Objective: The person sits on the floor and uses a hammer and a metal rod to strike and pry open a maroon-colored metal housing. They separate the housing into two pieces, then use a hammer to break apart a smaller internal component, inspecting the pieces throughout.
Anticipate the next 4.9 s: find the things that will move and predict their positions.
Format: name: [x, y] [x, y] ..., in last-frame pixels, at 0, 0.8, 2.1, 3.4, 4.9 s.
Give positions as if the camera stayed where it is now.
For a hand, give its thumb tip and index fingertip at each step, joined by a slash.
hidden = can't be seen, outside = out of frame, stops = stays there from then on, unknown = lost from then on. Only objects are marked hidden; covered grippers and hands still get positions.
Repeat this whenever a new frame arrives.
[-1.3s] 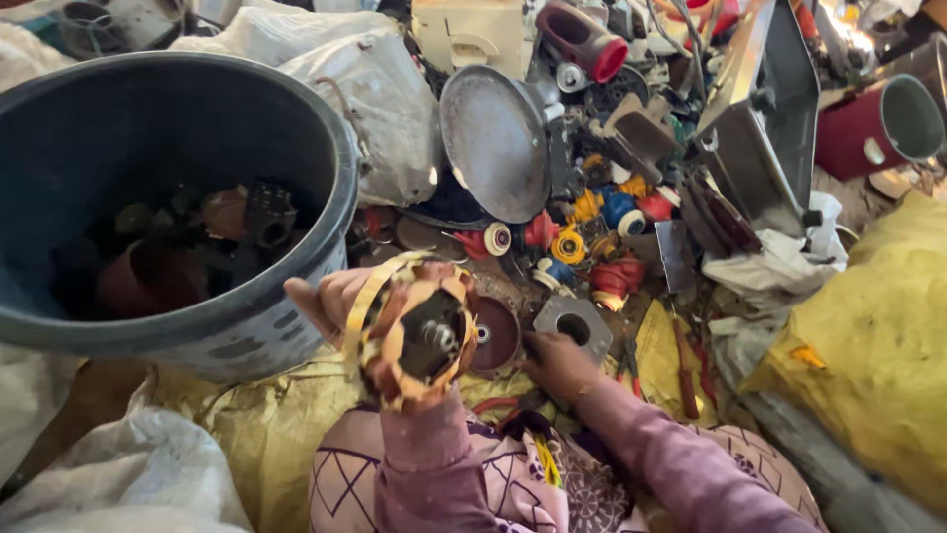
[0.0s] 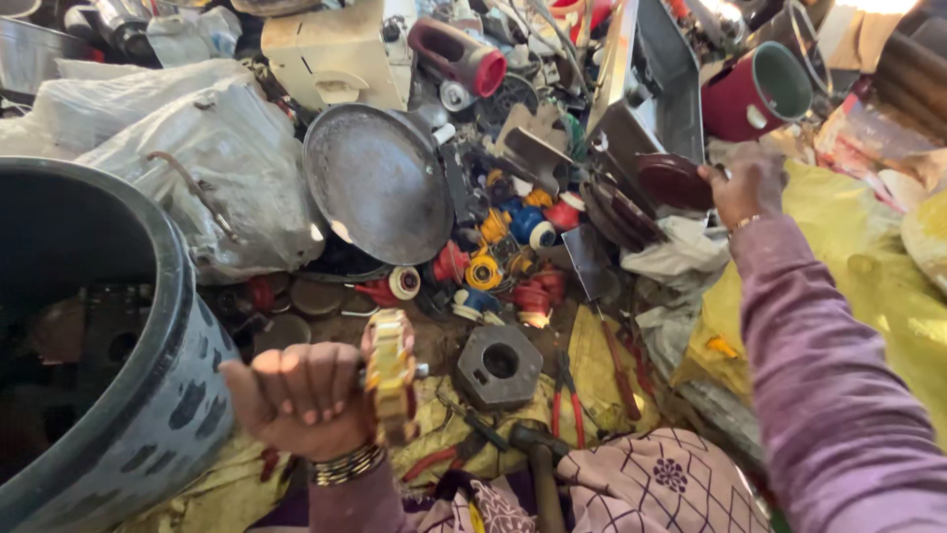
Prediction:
copper-wound motor stator with metal shaft: [389, 376] outside [706, 473] [725, 476] [724, 476]
round maroon metal housing cover: [676, 181] [664, 219] stops
left hand: [220, 374]/[284, 419] [420, 484]/outside outside/[711, 424] outside/[739, 422] outside/[738, 421]
right hand: [697, 173]/[715, 158] [593, 442]/[537, 447] [706, 421]/[658, 413] [716, 420]/[662, 412] [714, 420]/[663, 412]

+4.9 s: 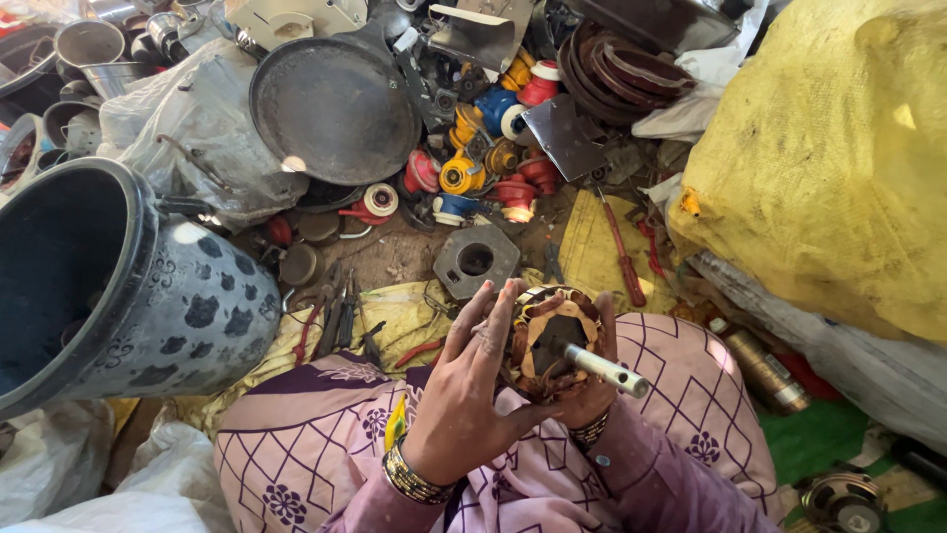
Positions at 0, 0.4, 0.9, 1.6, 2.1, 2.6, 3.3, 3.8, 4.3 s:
copper-wound motor stator with metal shaft: [558, 343] [559, 343] [559, 348] [549, 351] [522, 340] [536, 329] [543, 332] [541, 333] [497, 358]
left hand: [561, 413]/[502, 283] [533, 376]/[500, 284] [523, 365]/[503, 289] [493, 340]/[493, 287] [465, 318]/[474, 281] [528, 381]/[480, 279] [537, 397]/[486, 291] [537, 400]/[482, 295] [514, 374]/[445, 287]
right hand: [610, 295]/[530, 287] [613, 295]/[530, 287] [616, 298]/[531, 292] [624, 302]/[517, 290] [597, 301]/[523, 286] [603, 293]/[526, 280] [590, 299]/[541, 282] [592, 296]/[538, 281] [577, 324]/[491, 316]

